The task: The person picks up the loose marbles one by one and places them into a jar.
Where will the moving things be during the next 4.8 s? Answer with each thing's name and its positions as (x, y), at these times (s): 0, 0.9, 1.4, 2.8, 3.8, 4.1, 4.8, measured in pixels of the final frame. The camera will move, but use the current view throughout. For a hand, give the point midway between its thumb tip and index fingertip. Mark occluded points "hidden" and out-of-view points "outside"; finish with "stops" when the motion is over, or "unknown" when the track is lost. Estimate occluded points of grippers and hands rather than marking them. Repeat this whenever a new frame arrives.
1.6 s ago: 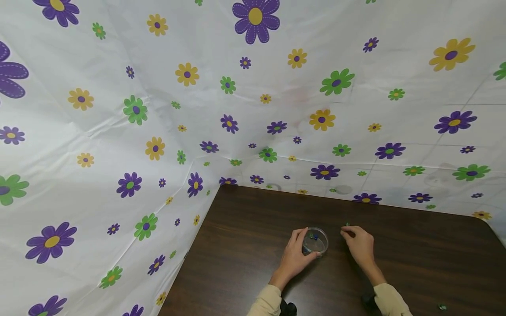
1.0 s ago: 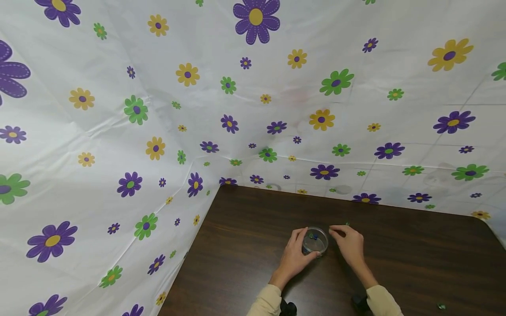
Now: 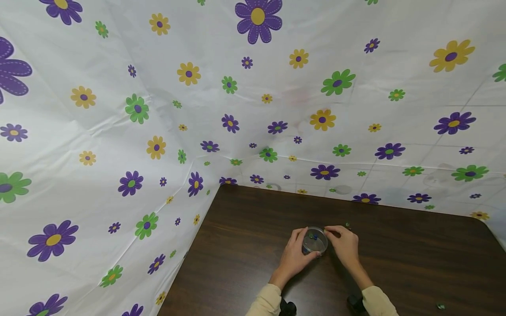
small glass marble: (324, 230) (321, 230) (318, 232) (314, 236) stops
right hand: (330, 231) (326, 231) (323, 234) (319, 237) (320, 237) (322, 235) (336, 233)

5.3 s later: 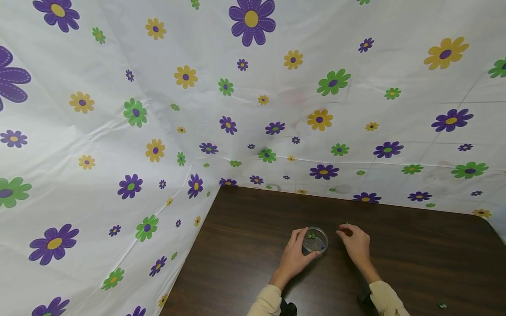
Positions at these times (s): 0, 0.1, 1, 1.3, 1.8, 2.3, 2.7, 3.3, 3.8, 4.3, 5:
small glass marble: (343, 232) (343, 232) (343, 232) (343, 232) (342, 232) (342, 233) (342, 233) (334, 228) (319, 230) (316, 232) (315, 233)
right hand: (343, 231) (344, 231) (348, 232) (348, 232) (347, 233) (346, 235) (346, 235) (338, 229) (324, 231) (321, 235) (320, 236)

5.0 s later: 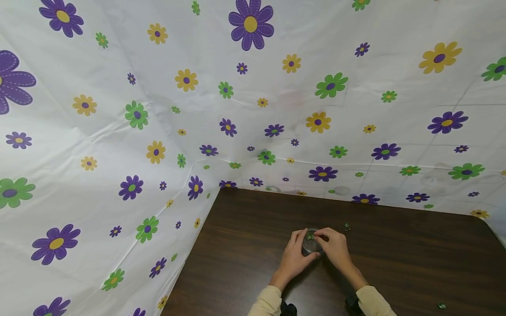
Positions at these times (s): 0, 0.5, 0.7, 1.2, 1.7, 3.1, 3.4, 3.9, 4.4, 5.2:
right hand: (319, 237) (319, 237) (319, 237) (319, 237) (321, 235) (347, 228) (348, 228) (350, 229) (349, 230) (349, 233)

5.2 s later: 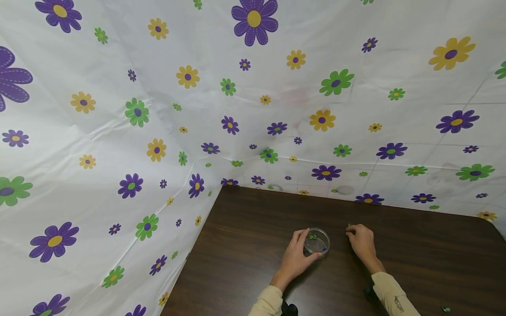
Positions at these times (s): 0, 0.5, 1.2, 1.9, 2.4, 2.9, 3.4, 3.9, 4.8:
dark glass marble: (347, 230) (343, 228) (327, 228) (321, 232) (321, 232) (317, 236) hidden hidden hidden
right hand: (352, 233) (349, 230) (332, 229) (326, 235) (326, 235) (331, 233) (344, 232) (351, 229) (354, 226)

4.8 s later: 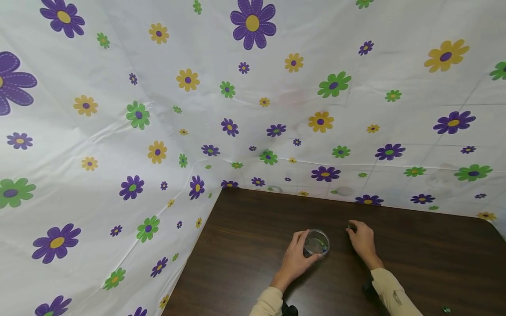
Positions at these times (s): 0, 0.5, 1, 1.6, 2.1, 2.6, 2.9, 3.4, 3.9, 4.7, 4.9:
green glass marble: (349, 226) (347, 227) (348, 227) (334, 224) (319, 234) (318, 235) (318, 235) (318, 236) hidden hidden hidden
right hand: (353, 227) (352, 229) (353, 229) (340, 225) (324, 236) (323, 237) (323, 237) (324, 236) (328, 238) (368, 248) (384, 254)

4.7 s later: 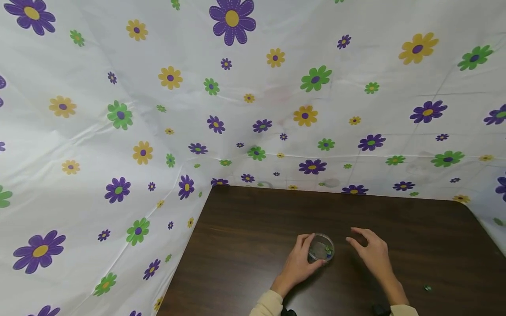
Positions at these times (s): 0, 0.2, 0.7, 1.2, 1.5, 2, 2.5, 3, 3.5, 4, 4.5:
green swirled glass marble: (428, 288) (428, 288) (428, 288) (428, 288) (428, 288) (428, 288) (425, 284) (411, 267) (363, 248) (339, 248) (337, 249)
left hand: (324, 249) (327, 251) (332, 254) (338, 256) (341, 257) (345, 259) (345, 259) (344, 259) (343, 258) stops
right hand: (354, 236) (370, 241) (407, 257) (429, 271) (431, 279) (431, 288) (431, 291) (416, 268) (368, 249) (345, 250) (342, 253)

